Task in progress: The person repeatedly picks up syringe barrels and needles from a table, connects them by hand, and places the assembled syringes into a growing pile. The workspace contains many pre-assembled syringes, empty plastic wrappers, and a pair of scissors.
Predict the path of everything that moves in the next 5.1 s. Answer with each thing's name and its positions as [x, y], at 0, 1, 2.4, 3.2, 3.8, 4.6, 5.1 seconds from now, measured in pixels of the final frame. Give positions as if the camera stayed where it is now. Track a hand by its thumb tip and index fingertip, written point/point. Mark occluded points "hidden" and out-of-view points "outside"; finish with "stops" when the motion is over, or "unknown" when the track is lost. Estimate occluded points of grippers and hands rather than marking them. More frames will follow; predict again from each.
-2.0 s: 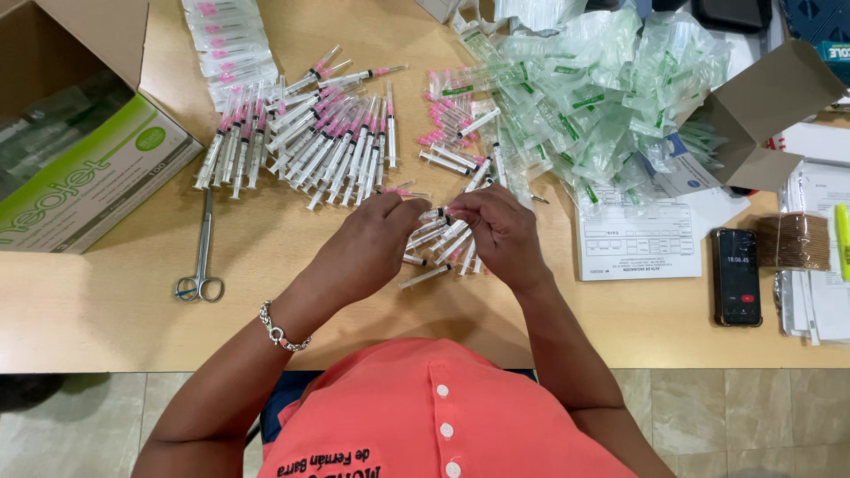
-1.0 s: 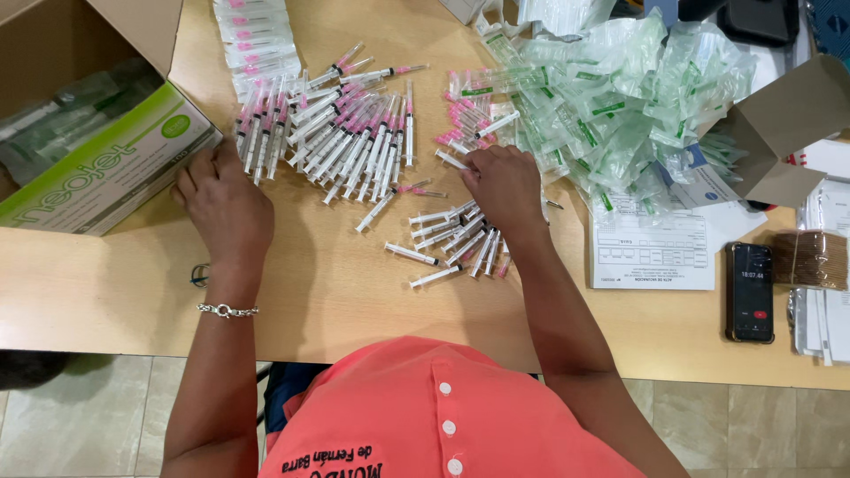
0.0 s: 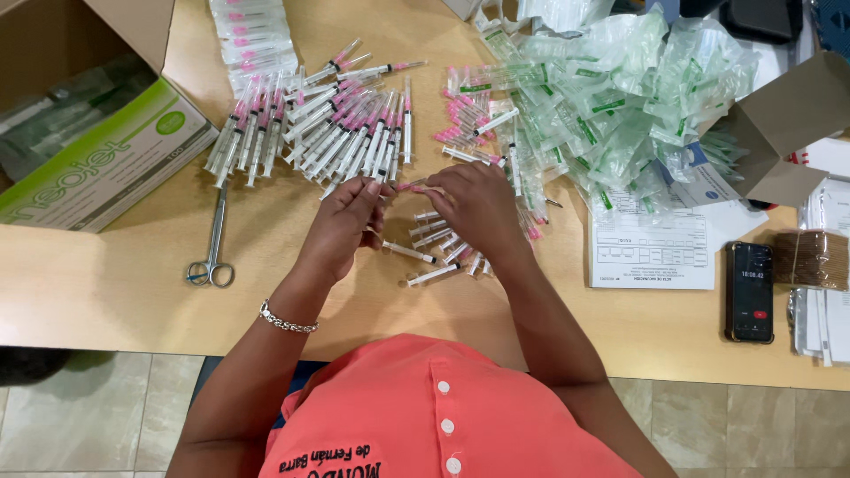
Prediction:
clear syringe barrel: [462, 155] [462, 155] [455, 159] hidden hidden [480, 176] [480, 176]
clear syringe barrel: [372, 199] [389, 209] hidden [234, 146] [234, 146] [234, 146] hidden
pink capped needle: [412, 187] [429, 194] hidden [259, 108] [259, 108] [259, 108] hidden
clear syringe barrel: hidden hidden [372, 212] [368, 211] [382, 214] [397, 252] [322, 196]
pink capped needle: hidden hidden [410, 186] [409, 185] [426, 182] [435, 240] hidden
left hand: [373, 184]/[388, 195] [390, 204]/[404, 188] [240, 155]/[230, 112] [352, 230]/[353, 211] [367, 230]/[378, 214] [397, 264]/[402, 245] [237, 151]/[226, 94]
right hand: [431, 189]/[428, 183] [438, 188]/[430, 187] [459, 167]/[468, 159] [427, 182]/[428, 175] [426, 181]/[414, 179] [436, 238]/[427, 242] [506, 230]/[504, 226]

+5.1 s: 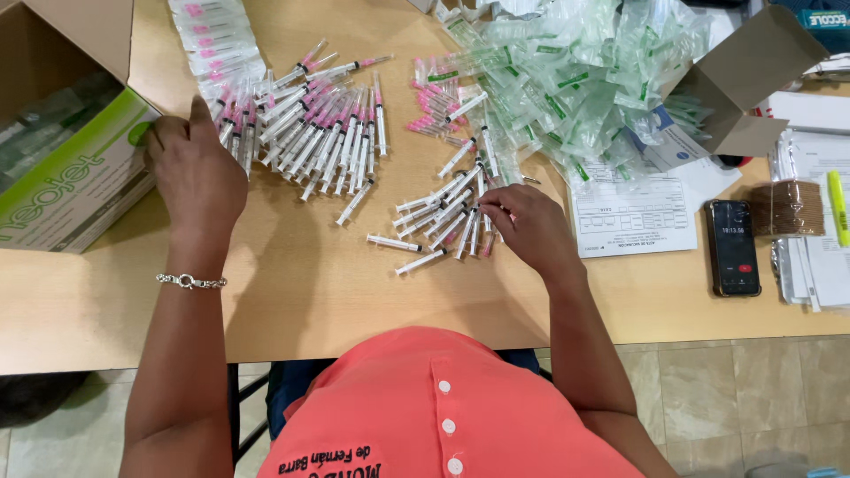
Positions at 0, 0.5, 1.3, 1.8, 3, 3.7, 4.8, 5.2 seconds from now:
clear syringe barrel: [300, 191] [214, 140] [214, 140] [214, 140] hidden hidden hidden hidden
clear syringe barrel: [353, 203] [352, 208] [413, 179] [397, 199] [371, 237] [174, 171] [198, 125] [198, 125]
pink capped needle: hidden [455, 138] [465, 148] [438, 176] [420, 212] hidden hidden hidden
clear syringe barrel: hidden hidden hidden hidden hidden [350, 211] [354, 200] [370, 212]
pink capped needle: hidden hidden hidden hidden [431, 162] [440, 160] [469, 149] [444, 193]
left hand: [213, 158]/[195, 101] [440, 195]/[429, 180] [401, 193]/[409, 195] [390, 204]/[404, 203] [384, 224]/[389, 222] [244, 166]/[222, 133] [349, 215]/[341, 204] [361, 231]/[367, 211]
right hand: [485, 207]/[483, 204] [459, 138]/[467, 138] [472, 144]/[482, 133] [449, 168]/[453, 161] [424, 213]/[417, 213] [457, 162]/[455, 151] [475, 156]/[465, 142] [436, 197]/[444, 188]

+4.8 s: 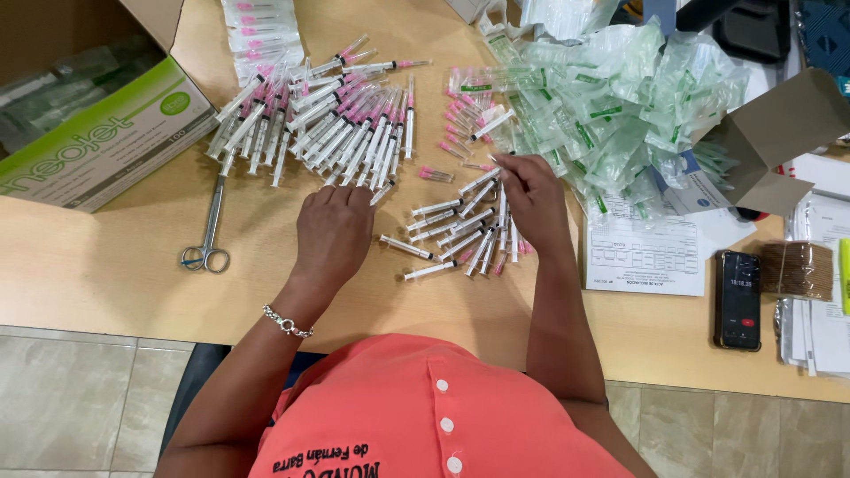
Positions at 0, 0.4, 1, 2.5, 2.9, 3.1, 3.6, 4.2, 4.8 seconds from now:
clear syringe barrel: [379, 197] [395, 212] [412, 248] [375, 192] [375, 181] [374, 173] [373, 154] stops
pink capped needle: [502, 163] [475, 204] [453, 231] [399, 188] [399, 166] [400, 150] [400, 115] stops
clear syringe barrel: hidden hidden hidden hidden hidden hidden hidden [386, 185] [383, 257]
pink capped needle: [436, 175] [436, 175] [436, 175] [436, 175] [436, 175] [436, 175] [434, 182] [449, 172] [405, 260]
left hand: [369, 211]/[364, 199] [381, 229]/[390, 210] [409, 247]/[431, 236] [390, 210]/[383, 203] [361, 140]/[350, 122] [395, 166]/[381, 156] [390, 167]/[383, 156] [379, 207]/[374, 192] [388, 262]/[392, 258]
right hand: [505, 170]/[497, 156] [463, 206]/[472, 198] [443, 238]/[458, 227] [438, 203]/[449, 175] [439, 191]/[440, 187] [434, 191]/[434, 173] [433, 188]/[432, 180] [449, 179]/[442, 173] [419, 254]/[412, 254]

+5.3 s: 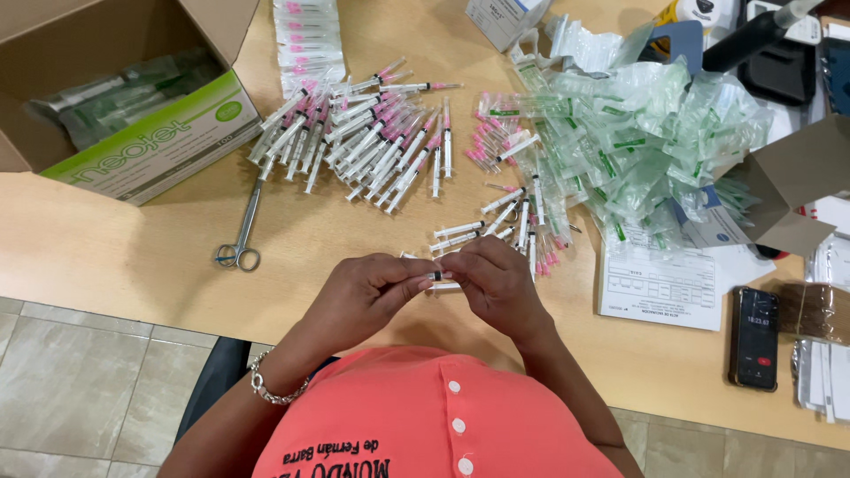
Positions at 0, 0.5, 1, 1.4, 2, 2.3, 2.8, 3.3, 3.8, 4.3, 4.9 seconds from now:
clear syringe barrel: [425, 276] [436, 264] [440, 264] [443, 269] [350, 108] hidden hidden hidden hidden hidden hidden
pink capped needle: [456, 275] [468, 264] [471, 264] [470, 271] hidden hidden hidden hidden hidden hidden hidden
clear syringe barrel: [517, 147] [517, 147] [517, 147] [517, 147] [516, 148] [516, 148] [572, 204] [563, 208] [530, 206] [509, 219] [474, 256]
pink capped needle: hidden hidden hidden hidden hidden hidden hidden hidden [494, 195] [476, 205] [454, 252]
left hand: [425, 281]/[436, 275] [438, 269]/[420, 289] [446, 265]/[431, 272] [458, 278]/[448, 262] [348, 139]/[355, 105] [399, 144]/[400, 125] [489, 197]/[482, 186] [472, 185]/[476, 179] [484, 183]/[491, 181] [466, 192]/[470, 195] [449, 253]/[453, 260]
right hand: [444, 268]/[440, 265] [470, 263]/[466, 259] [469, 265]/[466, 259] [467, 261]/[459, 268] [508, 159]/[504, 147] [506, 156]/[507, 152] [557, 201]/[561, 198] [553, 204]/[555, 197] [527, 211]/[527, 196] [502, 222]/[503, 208] [465, 259]/[470, 253]

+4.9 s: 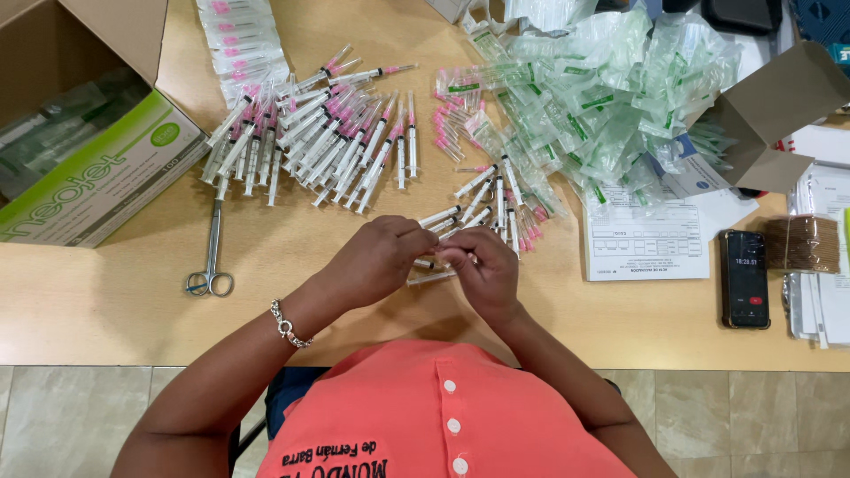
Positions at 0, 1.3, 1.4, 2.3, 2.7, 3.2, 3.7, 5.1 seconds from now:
clear syringe barrel: hidden [405, 254] [403, 248] [406, 239] [407, 237] [399, 229] [416, 231] hidden
pink capped needle: hidden hidden [455, 197] [445, 229] [445, 228] [444, 223] [457, 225] hidden
clear syringe barrel: [440, 216] [440, 216] [440, 216] [440, 216] [440, 216] [440, 216] hidden [434, 200]
left hand: [424, 246]/[429, 252] [397, 252]/[391, 249] [392, 250]/[385, 246] [395, 244]/[411, 228] [393, 243]/[408, 234] [404, 230]/[412, 224] [424, 242]/[418, 222] [414, 211]/[411, 198]
right hand: [440, 251]/[445, 244] [459, 169]/[458, 162] [459, 203]/[453, 199] [457, 228]/[445, 224] [456, 227]/[445, 222] [459, 219]/[447, 213] [454, 223]/[447, 223] [488, 173]/[503, 154]

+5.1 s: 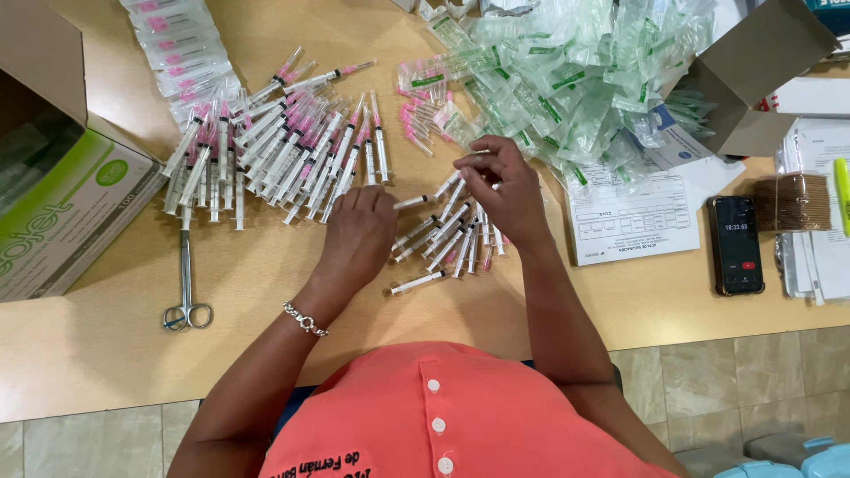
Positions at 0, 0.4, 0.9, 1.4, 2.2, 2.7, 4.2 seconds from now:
clear syringe barrel: [410, 203] [400, 214] [405, 223] [401, 225] [404, 220] [378, 248] [259, 220]
pink capped needle: [471, 157] [446, 199] [449, 204] [443, 203] [436, 201] [410, 243] [285, 177]
left hand: [391, 216]/[387, 204] [381, 227]/[397, 215] [389, 231]/[408, 231] [386, 229]/[407, 242] [405, 240]/[396, 206] [364, 252]/[379, 248] [410, 237]/[406, 221]
right hand: [460, 173]/[473, 151] [452, 194]/[456, 190] [454, 198]/[461, 194] [444, 199]/[451, 195] [430, 193]/[436, 196] [399, 244]/[394, 240] [470, 221]/[467, 213]

